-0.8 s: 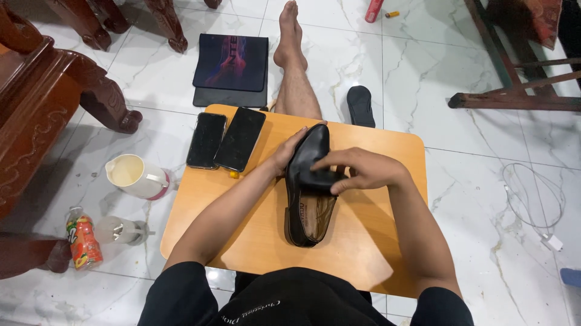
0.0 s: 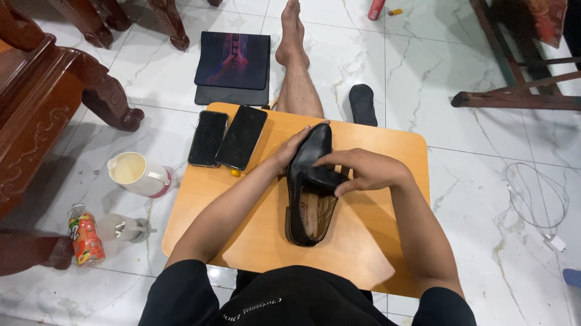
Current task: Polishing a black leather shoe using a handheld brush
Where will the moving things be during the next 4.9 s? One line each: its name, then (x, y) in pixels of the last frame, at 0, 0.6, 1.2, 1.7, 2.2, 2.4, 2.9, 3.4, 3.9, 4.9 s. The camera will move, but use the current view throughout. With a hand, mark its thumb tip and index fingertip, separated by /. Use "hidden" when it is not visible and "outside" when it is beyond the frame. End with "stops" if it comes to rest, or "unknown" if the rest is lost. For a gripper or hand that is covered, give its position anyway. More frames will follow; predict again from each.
small black shoe brush: (327, 177) (326, 175) (328, 169) (325, 174) (325, 156) (321, 160) (321, 165) (318, 173) (306, 181) (309, 207)
left hand: (305, 126)/(321, 129) (308, 125)/(324, 130) (308, 126)/(323, 130) (305, 128)/(321, 131) (312, 131)/(317, 130) (310, 133)/(318, 139) (314, 134)/(324, 137) (316, 134)/(326, 133) (317, 137)/(327, 134) (321, 138)/(332, 132)
right hand: (333, 193)/(319, 159) (334, 189)/(323, 157) (335, 190)/(329, 158) (333, 193)/(326, 158) (330, 172)/(323, 138) (325, 183)/(314, 152) (324, 190)/(309, 159) (322, 191)/(306, 162) (319, 192)/(301, 165) (315, 230)/(301, 195)

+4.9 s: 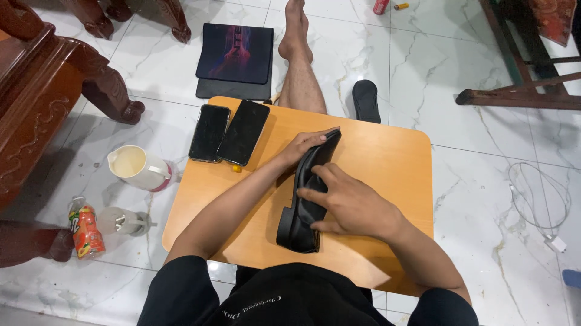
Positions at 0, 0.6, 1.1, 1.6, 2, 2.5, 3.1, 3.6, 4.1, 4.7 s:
small black shoe brush: (311, 205) (323, 197) (312, 189) (319, 206) (330, 200) (325, 170) (323, 168) (330, 164) (332, 175) (331, 169)
left hand: (325, 135)/(335, 129) (326, 138)/(336, 129) (324, 138)/(334, 129) (326, 137)/(336, 128) (325, 136)/(335, 127) (325, 135)/(334, 127) (311, 128)/(324, 122) stops
right hand: (317, 229)/(303, 193) (328, 220)/(312, 185) (316, 217)/(303, 181) (320, 227)/(307, 191) (335, 224)/(318, 185) (318, 200)/(314, 163) (317, 189)/(315, 158) (323, 185)/(323, 158) (332, 193)/(326, 166) (328, 188)/(323, 158)

